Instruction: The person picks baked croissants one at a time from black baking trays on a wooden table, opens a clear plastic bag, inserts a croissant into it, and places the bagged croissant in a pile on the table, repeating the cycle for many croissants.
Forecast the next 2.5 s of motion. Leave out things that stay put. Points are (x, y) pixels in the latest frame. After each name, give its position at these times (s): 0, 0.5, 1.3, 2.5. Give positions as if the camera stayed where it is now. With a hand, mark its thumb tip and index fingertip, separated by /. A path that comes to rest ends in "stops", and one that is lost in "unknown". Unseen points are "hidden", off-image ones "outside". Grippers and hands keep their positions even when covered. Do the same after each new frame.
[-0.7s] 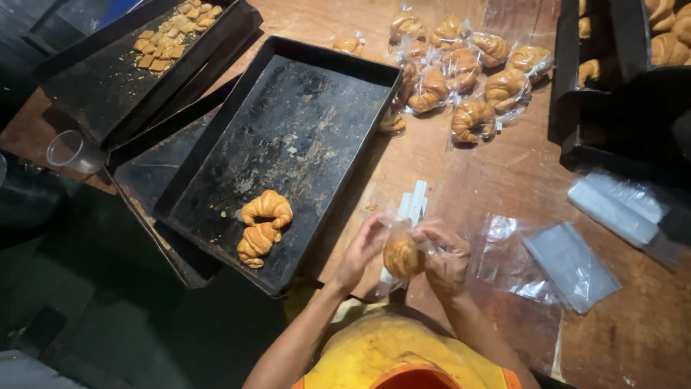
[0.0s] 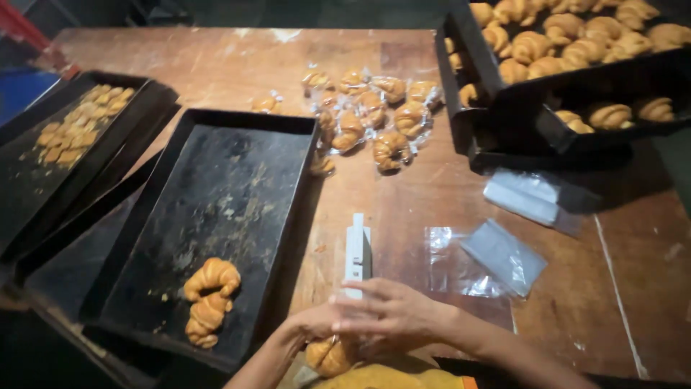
croissant in a clear plastic bag: (329, 354) (382, 334) (330, 348) (343, 215)
left hand: (364, 333)/(376, 328) (378, 339)/(375, 323) (367, 347)/(372, 354) (338, 204)/(337, 196)
right hand: (362, 333)/(337, 316) (388, 328)/(389, 328) (385, 333)/(386, 324) (439, 273)/(469, 255)

